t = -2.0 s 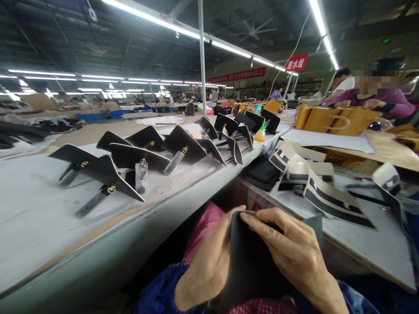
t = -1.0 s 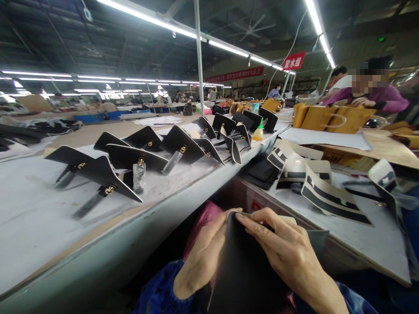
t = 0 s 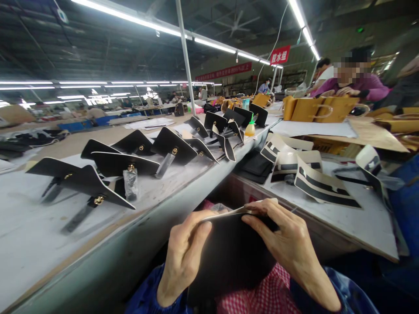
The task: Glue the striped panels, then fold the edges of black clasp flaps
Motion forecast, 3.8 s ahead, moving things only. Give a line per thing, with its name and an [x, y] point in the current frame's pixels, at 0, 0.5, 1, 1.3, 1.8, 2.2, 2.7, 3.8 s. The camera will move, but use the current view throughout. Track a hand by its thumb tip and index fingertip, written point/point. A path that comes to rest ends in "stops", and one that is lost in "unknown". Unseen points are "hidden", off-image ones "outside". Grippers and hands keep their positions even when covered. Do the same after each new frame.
black clasp flap with wrapped handle: [230, 253] [234, 255] [244, 247] [245, 243] [241, 240] [241, 214] [244, 229] [262, 223]
left hand: [208, 221]/[220, 212] [207, 225]/[217, 219] [212, 240]/[225, 227] [213, 238]/[226, 226] [211, 214]/[216, 206] [201, 212]/[206, 212] [212, 224]/[220, 226] [235, 209]/[243, 211]
right hand: [245, 213]/[245, 212] [245, 210]/[245, 207] [248, 214]/[241, 207] [244, 208]/[239, 210] [226, 208]/[225, 211] [273, 210]/[273, 209] [290, 197]/[294, 200] [297, 197]/[307, 203]

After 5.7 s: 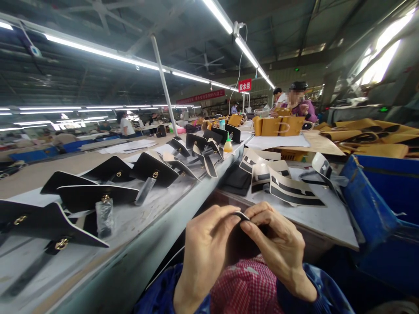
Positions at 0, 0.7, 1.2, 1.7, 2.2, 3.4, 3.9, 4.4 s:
black clasp flap with wrapped handle: [239, 242] [194, 267] [200, 242] [201, 248] [184, 227] [183, 221] [185, 227] [187, 230]
left hand: [235, 214]/[243, 215] [185, 204]/[189, 216] [179, 228]/[186, 204] [182, 215]/[182, 217] [164, 258]/[166, 224] [178, 242]/[188, 234] [183, 244]/[188, 239] [184, 250]/[189, 247]
right hand: [242, 218]/[250, 233] [212, 225]/[201, 217] [218, 214]/[221, 219] [206, 227]/[209, 221] [215, 194]/[219, 199] [204, 198]/[211, 201] [207, 197]/[209, 203] [202, 194]/[212, 205]

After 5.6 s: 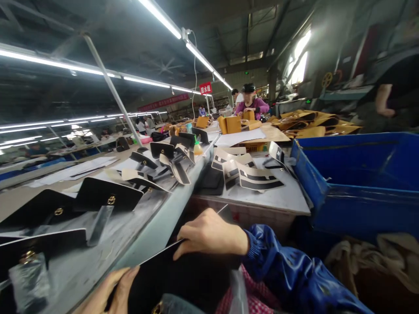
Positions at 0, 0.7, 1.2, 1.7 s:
black clasp flap with wrapped handle: [183, 279] [277, 168] hidden hidden
right hand: [170, 263]/[182, 242] [308, 161]/[307, 164] [254, 173]/[254, 169] [207, 190]/[208, 185]

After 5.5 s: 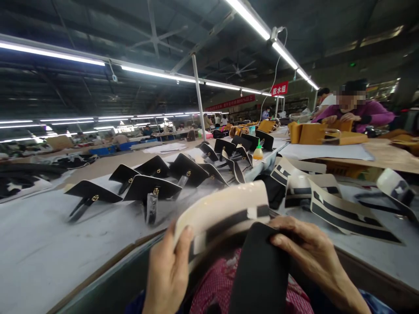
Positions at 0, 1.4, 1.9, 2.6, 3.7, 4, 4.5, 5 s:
black clasp flap with wrapped handle: [219, 216] [221, 271] [220, 279] [225, 261] [231, 257] [233, 246] [239, 229] [242, 214]
plain black lining panel: [261, 270] [240, 277] [236, 284] [227, 266] [236, 260] [236, 249] [238, 235] [235, 236]
left hand: [197, 230]/[198, 219] [222, 244]/[230, 219] [226, 239]/[232, 239] [206, 237]/[213, 229] [201, 248]/[209, 240] [209, 239]/[215, 237] [205, 230]/[210, 234] [206, 234]/[209, 236]
right hand: [268, 236]/[263, 232] [242, 238]/[226, 232] [236, 240]/[222, 235] [234, 228]/[234, 221] [241, 222]/[234, 222] [228, 221]/[226, 227] [260, 222]/[261, 214] [277, 220]/[275, 222]

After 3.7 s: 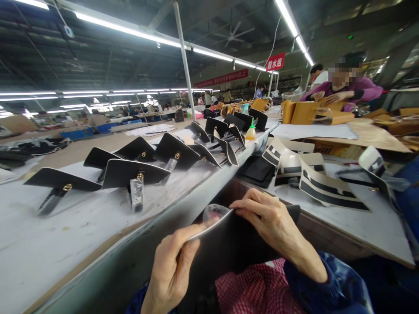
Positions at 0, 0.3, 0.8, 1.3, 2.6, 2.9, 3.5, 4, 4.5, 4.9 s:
black clasp flap with wrapped handle: [226, 240] [228, 227] [233, 211] [237, 197] [253, 219] [255, 218] [260, 219] [258, 215] [266, 216] [268, 219]
plain black lining panel: [232, 246] [231, 232] [233, 218] [231, 221] [256, 223] [259, 222] [263, 224] [261, 219] [269, 220] [271, 223]
left hand: [194, 238]/[203, 228] [202, 224]/[209, 221] [198, 215]/[203, 218] [199, 221]/[203, 223] [225, 217]/[231, 220] [226, 217]/[234, 218] [233, 208]/[239, 212] [239, 205]/[245, 207] [243, 208]/[249, 215] [247, 210]/[252, 217]
right hand: [237, 206]/[229, 206] [223, 205]/[220, 210] [257, 204]/[258, 196] [274, 201]/[272, 203] [285, 197]/[296, 206] [285, 196]/[295, 205] [287, 197]/[301, 211] [282, 196]/[295, 210] [285, 194]/[290, 204] [286, 193]/[292, 204]

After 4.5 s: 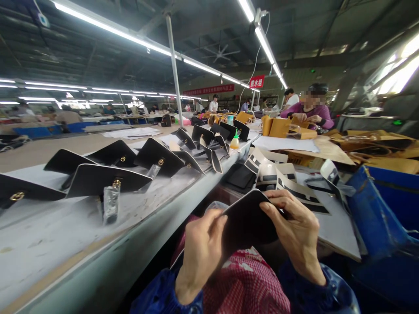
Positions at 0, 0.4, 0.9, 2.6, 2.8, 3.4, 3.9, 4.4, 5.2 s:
black clasp flap with wrapped handle: [244, 222] [245, 225] [245, 230] [238, 270] [225, 253] [215, 252] [214, 245] [219, 253] [221, 248]
plain black lining panel: [246, 226] [248, 229] [247, 233] [225, 271] hidden hidden hidden hidden hidden
left hand: [223, 215]/[229, 222] [226, 217]/[232, 223] [235, 213]/[242, 220] [224, 230]/[235, 240] [179, 238]/[208, 205] [200, 215]/[194, 236] [201, 213]/[201, 234] [206, 229]/[212, 233] [203, 224]/[205, 240]
right hand: [259, 201]/[264, 210] [261, 200]/[265, 210] [253, 207]/[257, 216] [232, 221]/[229, 223] [240, 203]/[241, 210] [218, 220]/[215, 211] [212, 218]/[208, 218] [215, 218]/[217, 225] [220, 199]/[216, 218]

